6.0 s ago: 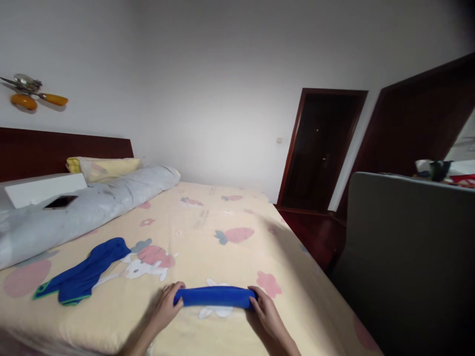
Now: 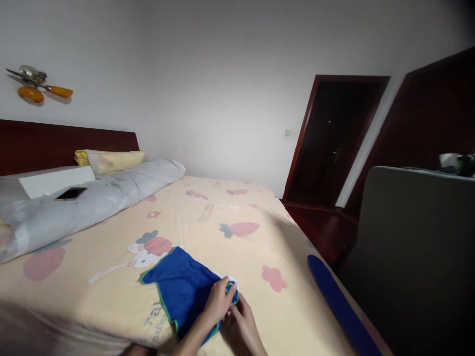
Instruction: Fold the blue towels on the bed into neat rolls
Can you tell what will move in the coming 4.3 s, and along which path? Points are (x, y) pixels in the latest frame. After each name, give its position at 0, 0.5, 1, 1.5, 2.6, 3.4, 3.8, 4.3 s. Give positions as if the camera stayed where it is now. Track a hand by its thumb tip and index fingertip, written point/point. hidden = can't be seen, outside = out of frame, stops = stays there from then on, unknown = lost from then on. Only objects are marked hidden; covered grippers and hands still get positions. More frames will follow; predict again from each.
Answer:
blue towel with green trim: (187, 290) (193, 294) (197, 294) (197, 298) (225, 299) (229, 301) (231, 291) (234, 280)
left hand: (232, 285)/(233, 286) (236, 301)/(225, 304) (228, 347)/(234, 333) (199, 350)/(207, 346) (179, 295)/(174, 293) (188, 264)/(187, 266) (185, 261)/(188, 259) (178, 245)/(181, 242)
right hand: (231, 299)/(227, 289) (246, 292)/(243, 299) (250, 297)/(245, 292) (221, 350)/(215, 339) unknown

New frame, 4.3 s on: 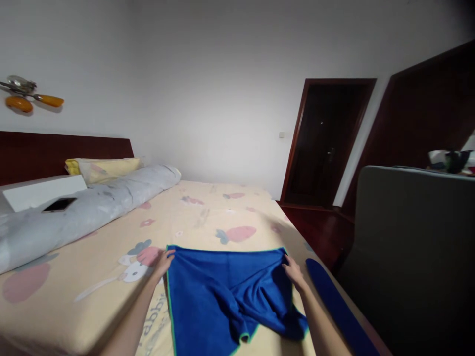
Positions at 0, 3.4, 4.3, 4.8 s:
left hand: (172, 255)/(176, 252) (177, 257)/(175, 257) (180, 242)/(176, 236) (217, 287)/(222, 271)
right hand: (284, 264)/(283, 255) (279, 262)/(278, 263) (280, 260)/(280, 250) (230, 296)/(230, 278)

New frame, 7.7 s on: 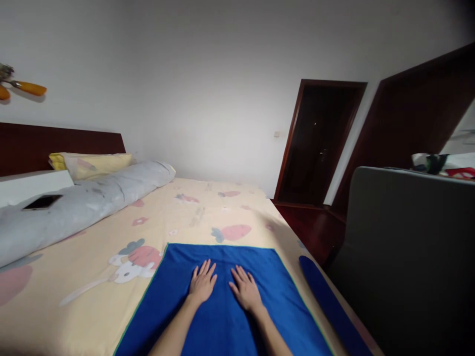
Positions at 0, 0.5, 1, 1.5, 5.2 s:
blue towel with green trim: (223, 303) (223, 303) (223, 303) (224, 293) (224, 285)
left hand: (213, 276)/(215, 265) (179, 269)/(177, 258) (212, 263)/(214, 254) (186, 259)/(188, 249) (226, 238)/(223, 234)
right hand: (232, 283)/(232, 270) (253, 277)/(256, 266) (230, 268)/(229, 258) (248, 262)/(251, 253) unknown

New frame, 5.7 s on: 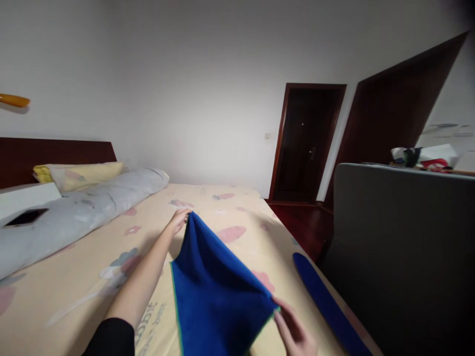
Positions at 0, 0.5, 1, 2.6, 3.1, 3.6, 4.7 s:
blue towel with green trim: (215, 292) (214, 258) (216, 253) (216, 258) (216, 297) stops
left hand: (191, 206)/(192, 207) (165, 217)/(166, 212) (162, 219)/(160, 219) (161, 274)/(160, 271) (145, 339)/(150, 339) unknown
right hand: (273, 304)/(273, 292) (276, 234)/(275, 229) (273, 226)/(274, 226) (268, 262)/(267, 263) (280, 335)/(279, 340) (261, 331)/(255, 323) (221, 314)/(218, 293)

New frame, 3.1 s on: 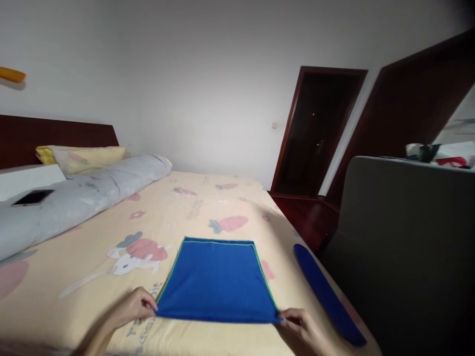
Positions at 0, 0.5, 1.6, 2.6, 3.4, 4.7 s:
right hand: (279, 318)/(277, 322) (261, 313)/(255, 306) (222, 296)/(220, 278) (220, 281)/(224, 266) (218, 267)/(221, 256) (228, 311)/(227, 287)

